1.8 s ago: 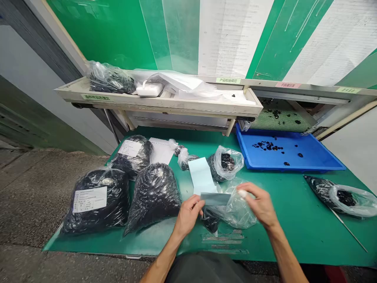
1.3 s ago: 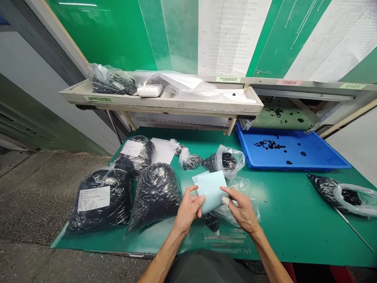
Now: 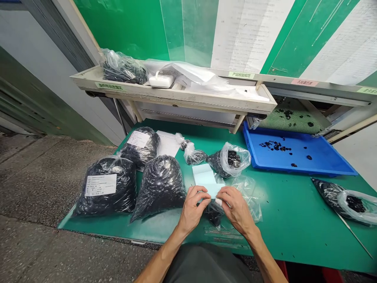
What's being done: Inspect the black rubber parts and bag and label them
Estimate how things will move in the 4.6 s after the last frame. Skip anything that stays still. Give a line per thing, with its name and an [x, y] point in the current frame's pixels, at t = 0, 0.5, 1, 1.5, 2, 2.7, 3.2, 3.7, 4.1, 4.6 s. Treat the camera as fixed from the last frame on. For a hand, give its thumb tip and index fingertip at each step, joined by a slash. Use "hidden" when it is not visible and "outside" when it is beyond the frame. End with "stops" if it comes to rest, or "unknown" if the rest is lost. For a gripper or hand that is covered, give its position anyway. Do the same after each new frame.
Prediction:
light blue label backing strip: [208, 182] [210, 195] [216, 196] [217, 199] [216, 191] [217, 189] [214, 186] [211, 184] [220, 186] [213, 183]
left hand: [209, 199]/[213, 200] [202, 194]/[203, 197] [217, 201]/[218, 205] [218, 200]/[218, 202] [208, 183]/[206, 188] [211, 198]/[211, 191] [211, 199]/[215, 200] [205, 198]/[207, 202] [196, 190]/[197, 194] [205, 186]/[204, 192]
right hand: [223, 200]/[216, 200] [243, 197]/[239, 197] [223, 202]/[219, 207] [229, 202]/[227, 207] [234, 202]/[232, 189] [232, 198]/[227, 190] [228, 201]/[220, 198] [240, 197]/[234, 194] [237, 197]/[233, 200] [244, 186]/[240, 186]

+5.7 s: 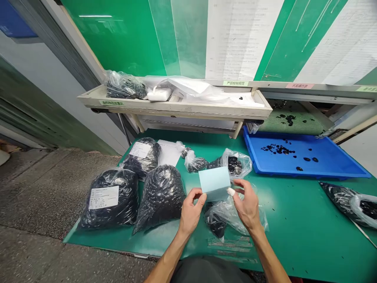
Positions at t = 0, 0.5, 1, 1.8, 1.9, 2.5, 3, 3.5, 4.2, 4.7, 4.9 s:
light blue label backing strip: [214, 183] [211, 194] [209, 193] [211, 197] [211, 199] [213, 205] [226, 229] [226, 222] [218, 214] [231, 242] [227, 227]
left hand: [205, 194]/[205, 197] [205, 200]/[204, 192] [208, 204]/[210, 205] [212, 212]/[213, 215] [205, 208]/[205, 213] [215, 225]/[220, 223] [225, 260]/[240, 262] [207, 228]/[217, 212] [209, 212]/[208, 200] [221, 213]/[226, 222] [221, 194]/[222, 189]
right hand: [233, 190]/[234, 182] [222, 197]/[215, 197] [220, 203]/[213, 203] [223, 210]/[214, 214] [226, 209]/[219, 214] [228, 218]/[221, 221] [224, 206]/[223, 199] [240, 213]/[231, 212] [234, 212]/[228, 208] [248, 245]/[241, 244] [246, 248]/[234, 232]

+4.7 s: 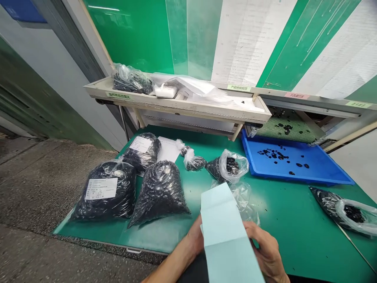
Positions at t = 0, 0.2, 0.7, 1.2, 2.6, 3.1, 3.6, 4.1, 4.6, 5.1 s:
light blue label backing strip: [227, 236] [223, 222] [218, 198] [212, 200] [222, 200] [218, 202] [216, 193] [216, 192] [215, 195] [213, 197]
white printed label: hidden hidden hidden [229, 246] [234, 232] [236, 229] [226, 225] [229, 226] [230, 227] [235, 238]
left hand: [217, 209]/[222, 218] [219, 191]/[220, 187] [205, 160]/[204, 158] [192, 147]/[192, 148] [215, 210]/[214, 215] [225, 215]/[225, 215] [228, 216]/[230, 213] [230, 218]/[231, 215] [219, 210]/[221, 209] [213, 206]/[210, 205]
right hand: [243, 238]/[236, 237] [240, 243]/[230, 227] [218, 275]/[209, 227] [239, 233]/[237, 223] [245, 230]/[241, 225] [242, 235]/[236, 229] [230, 230]/[230, 225] [234, 232]/[231, 223] [234, 232]/[232, 229] [250, 253]/[250, 251]

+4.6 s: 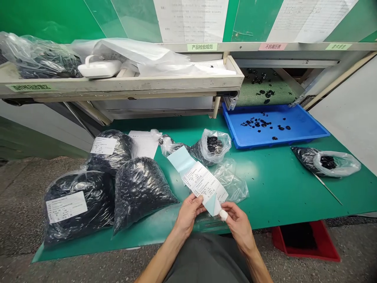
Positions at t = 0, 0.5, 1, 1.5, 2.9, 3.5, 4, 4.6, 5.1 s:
light blue label backing strip: [199, 180] [196, 183] [191, 182] stops
white printed label: [217, 208] [221, 217] [205, 203] [163, 217] [133, 207] [133, 206] [127, 200] [124, 187] [126, 185]
left hand: [203, 195]/[206, 192] [197, 192]/[196, 191] [185, 221]/[182, 202] [159, 222]/[166, 217] [110, 213]/[118, 211] [111, 211]/[121, 210] [106, 204]/[113, 204] [104, 192]/[111, 192] [105, 190]/[111, 189]
right hand: [220, 211]/[219, 208] [236, 227]/[236, 224] [215, 219]/[214, 214] [169, 224]/[166, 206] [142, 194]/[150, 184] [140, 193]/[149, 184] [134, 186]/[143, 179] [133, 174]/[139, 168] [134, 172]/[140, 166]

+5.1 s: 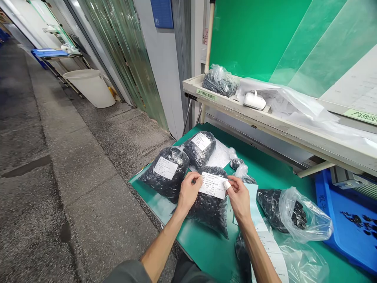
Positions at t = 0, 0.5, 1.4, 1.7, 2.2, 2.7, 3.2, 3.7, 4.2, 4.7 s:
light blue label backing strip: [262, 233] [262, 233] [262, 233] [262, 233] [262, 233] [262, 233] [262, 233] [269, 247] [258, 249] [264, 245]
left hand: [200, 178]/[203, 180] [200, 178]/[203, 179] [200, 179]/[203, 182] [201, 178]/[203, 181] [201, 178]/[204, 180] [207, 169]/[204, 157] [232, 185]/[231, 170] [225, 173]/[222, 160] [253, 192]/[247, 177] [251, 216]/[257, 211]
right hand: [225, 181]/[227, 178] [226, 181]/[227, 177] [225, 182]/[227, 178] [225, 182]/[227, 177] [226, 182]/[226, 177] [235, 190]/[235, 184] [248, 204]/[246, 198] [281, 253]/[274, 239] [266, 238]/[267, 223] [280, 236]/[277, 222]

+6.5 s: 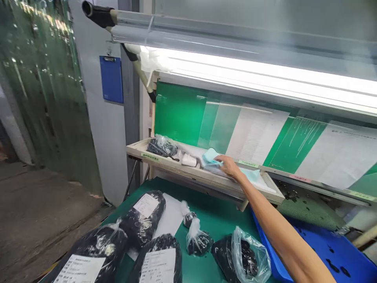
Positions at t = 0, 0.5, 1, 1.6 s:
open clear bag of black rubber parts: [243, 255] [243, 255] [243, 255] [254, 229]
right hand: [219, 165]/[213, 161] [262, 172]/[257, 162] outside/[281, 280] [277, 244]/[274, 235]

